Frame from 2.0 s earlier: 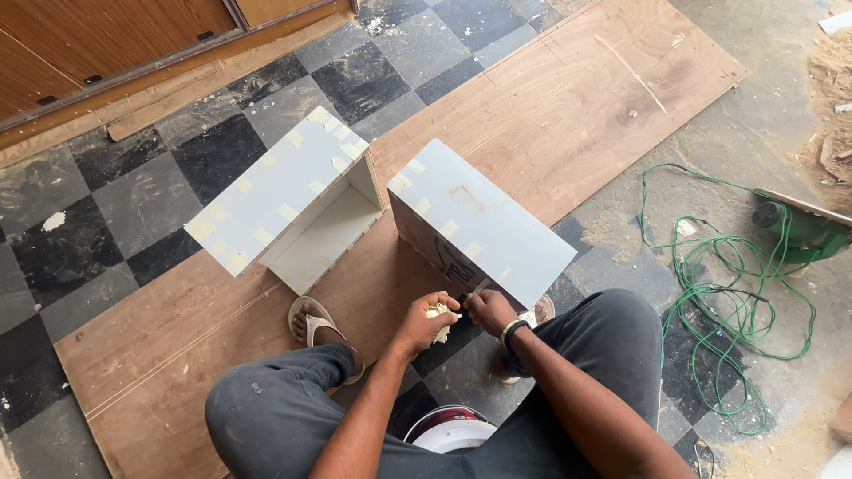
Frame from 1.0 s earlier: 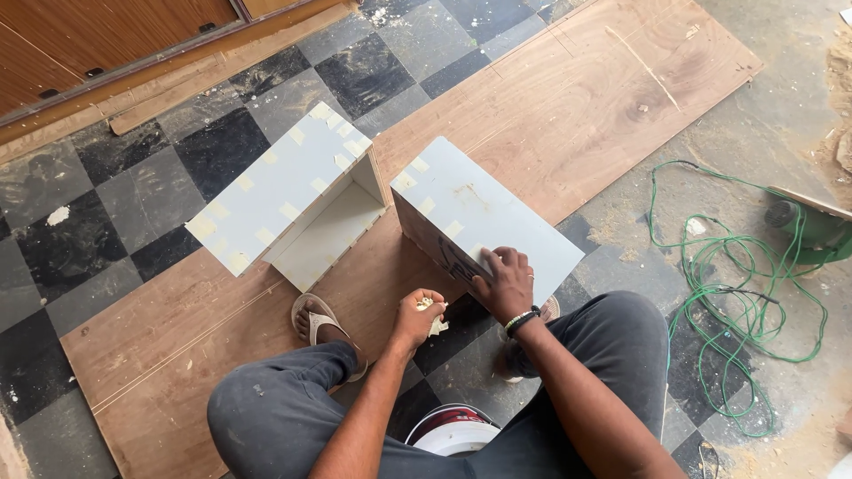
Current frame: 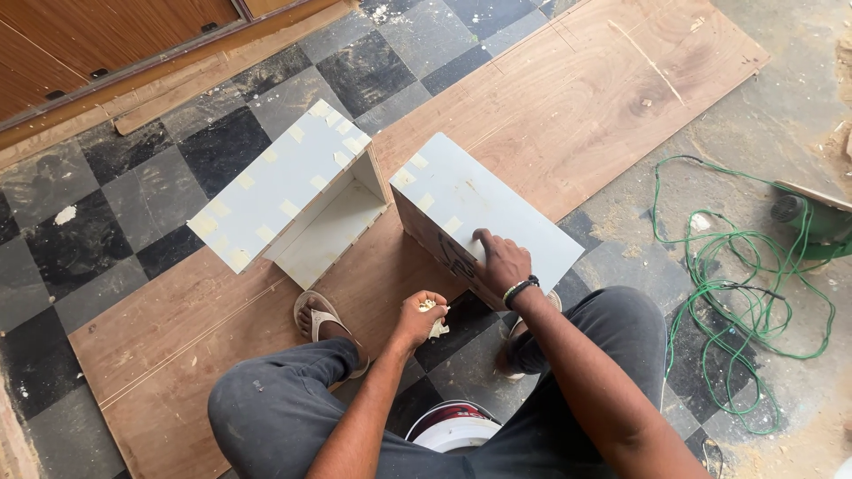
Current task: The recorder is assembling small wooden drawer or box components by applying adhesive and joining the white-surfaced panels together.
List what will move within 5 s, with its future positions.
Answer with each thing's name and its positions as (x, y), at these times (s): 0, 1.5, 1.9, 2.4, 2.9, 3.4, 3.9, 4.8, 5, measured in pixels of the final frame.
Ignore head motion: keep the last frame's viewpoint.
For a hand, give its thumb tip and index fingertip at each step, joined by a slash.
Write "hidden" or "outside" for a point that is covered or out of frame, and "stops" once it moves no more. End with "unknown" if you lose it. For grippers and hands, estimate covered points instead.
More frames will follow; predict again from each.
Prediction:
left hand: (445, 310)/(445, 305) (448, 309)/(448, 304) (446, 309)/(446, 304) (446, 311)/(446, 306) (447, 310)/(446, 305) (446, 313)/(447, 308) (442, 311)/(442, 302) (449, 291)/(449, 286) (448, 289)/(447, 283)
right hand: (480, 260)/(479, 238) (483, 246)/(484, 247) (480, 241)/(484, 244) (483, 242)/(488, 238) (482, 250)/(486, 252) (450, 291)/(466, 263) (455, 316)/(469, 321) (457, 254)/(469, 219) (451, 245)/(464, 216)

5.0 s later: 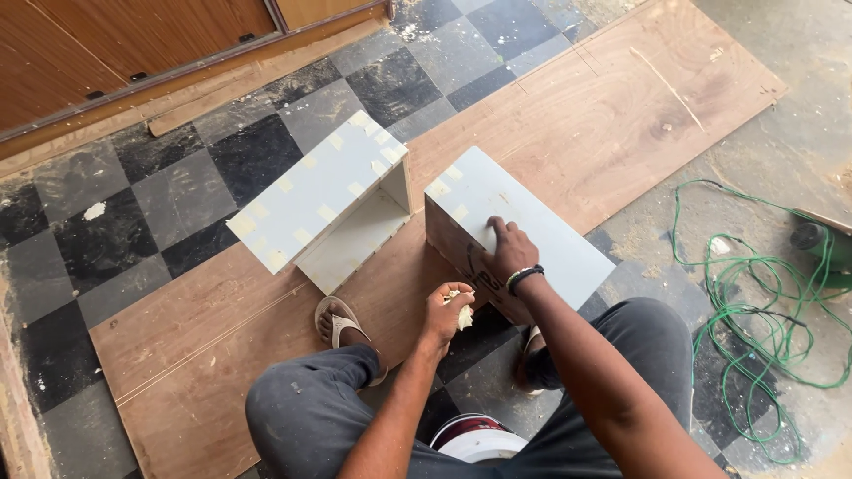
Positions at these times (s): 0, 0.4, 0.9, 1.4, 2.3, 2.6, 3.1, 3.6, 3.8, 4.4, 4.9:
right hand: (477, 253)/(491, 225) (479, 252)/(492, 231) (485, 250)/(489, 225) (483, 252)/(491, 228) (481, 253)/(489, 230) (491, 230)/(495, 231) (489, 223)/(496, 225) (484, 237)/(486, 242) (465, 263)/(474, 255) (489, 238)/(474, 245) (471, 296)/(469, 303)

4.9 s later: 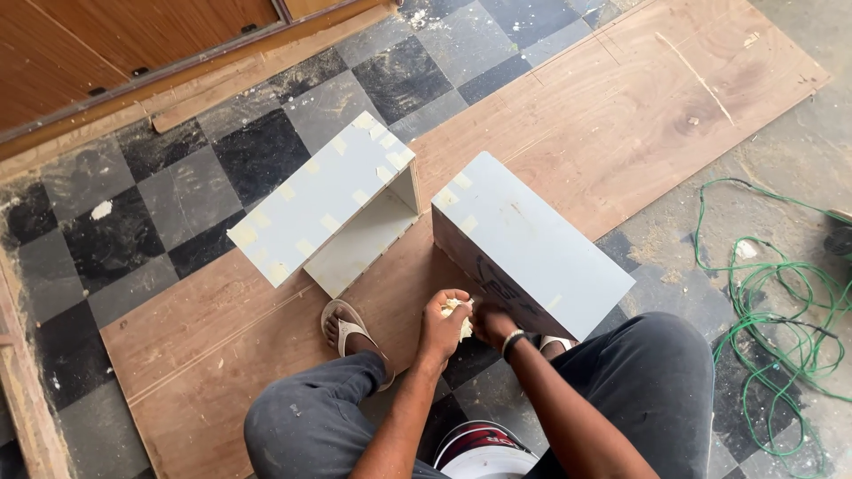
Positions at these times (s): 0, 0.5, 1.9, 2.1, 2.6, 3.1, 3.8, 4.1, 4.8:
white-faced wooden drawer box with black print: (524, 247) (524, 247) (532, 225) (539, 227) (537, 230) (536, 231) (526, 249) (517, 249) (525, 260)
crumpled wad of masking tape: (461, 319) (457, 322) (447, 327) (435, 318) (443, 287) (447, 271) (451, 320) (445, 331) (444, 362)
left hand: (470, 305)/(469, 299) (470, 311)/(472, 306) (456, 312)/(458, 311) (440, 300)/(432, 290) (447, 268)/(429, 253) (461, 260)/(437, 238) (454, 294)/(450, 296) (444, 303)/(445, 308) (482, 373)/(453, 354)
right hand: (475, 306)/(473, 314) (477, 351)/(463, 325) (604, 234)/(620, 230) (615, 227)/(626, 218) (596, 232)/(633, 225) (591, 237)/(630, 231) (582, 239)/(625, 210) (532, 266)/(542, 245) (492, 317)/(492, 291)

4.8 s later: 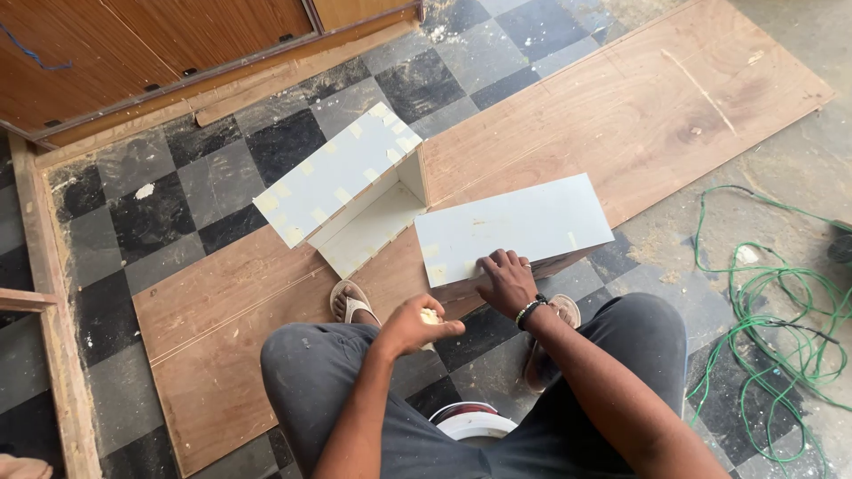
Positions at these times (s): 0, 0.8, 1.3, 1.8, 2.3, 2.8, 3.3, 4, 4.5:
crumpled wad of masking tape: (429, 321) (449, 311) (446, 314) (445, 313) (447, 313) (448, 314) (453, 317) stops
left hand: (462, 330)/(439, 316) (462, 320)/(455, 293) (456, 325)/(441, 282) stops
right hand: (480, 289)/(481, 265) (471, 288)/(475, 265) (472, 287)/(474, 268) (474, 284)/(476, 279) (476, 283)/(477, 280) (477, 270)/(479, 269) (473, 270)/(476, 269) (462, 298)/(474, 316) (473, 295)/(478, 306)

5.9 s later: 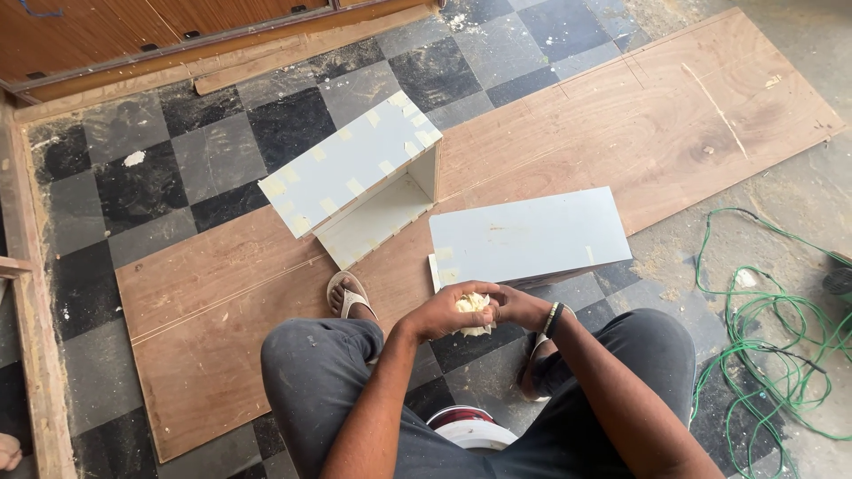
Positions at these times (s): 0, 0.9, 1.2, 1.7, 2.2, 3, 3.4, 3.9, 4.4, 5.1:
crumpled wad of masking tape: (473, 311) (436, 294) (434, 292) (431, 293) (431, 293) (433, 288) (433, 291) (433, 295) (438, 295) (440, 288)
left hand: (492, 319)/(498, 292) (453, 297)/(439, 284) (452, 293)/(438, 291) (454, 294)/(438, 292) (454, 293)/(438, 292) (451, 289)/(437, 283) (444, 296)/(434, 282) (446, 298)/(433, 283) (452, 300)/(438, 285) (447, 293)/(436, 279)
right hand: (481, 317)/(471, 298) (471, 288)/(479, 284) (466, 290)/(470, 272) (462, 288)/(462, 277) (463, 286)/(462, 279) (461, 296)/(464, 282) (462, 302)/(462, 280) (455, 301)/(457, 279) (459, 282)/(459, 281) (453, 276)/(453, 274)

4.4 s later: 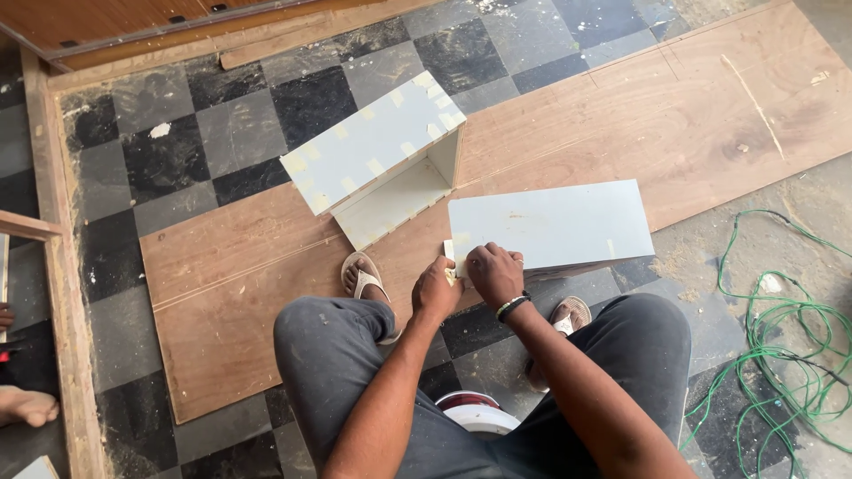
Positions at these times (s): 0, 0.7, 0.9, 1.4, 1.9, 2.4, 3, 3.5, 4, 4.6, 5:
crumpled wad of masking tape: (450, 275) (452, 269) (450, 267) (452, 270) (490, 294) (490, 301) (488, 301) (482, 300) (473, 320) (479, 318) (489, 315)
left hand: (463, 280)/(451, 265) (459, 274)/(448, 259) (458, 275)/(446, 260) (464, 278)/(450, 265) (509, 298)/(481, 247) (458, 272)/(453, 257) (463, 266)/(451, 267) (467, 290)/(460, 292) (460, 280)/(463, 257) (461, 277)/(470, 248) (463, 281)/(459, 264)
right hand: (472, 263)/(472, 262) (466, 257)/(465, 255) (456, 264)/(460, 253) (464, 264)/(465, 263) (495, 262)/(482, 257) (490, 270)/(480, 280) (484, 269)/(472, 282) (470, 281)/(470, 289) (458, 305)/(460, 301) (465, 297)/(463, 297) (479, 295)/(473, 290)

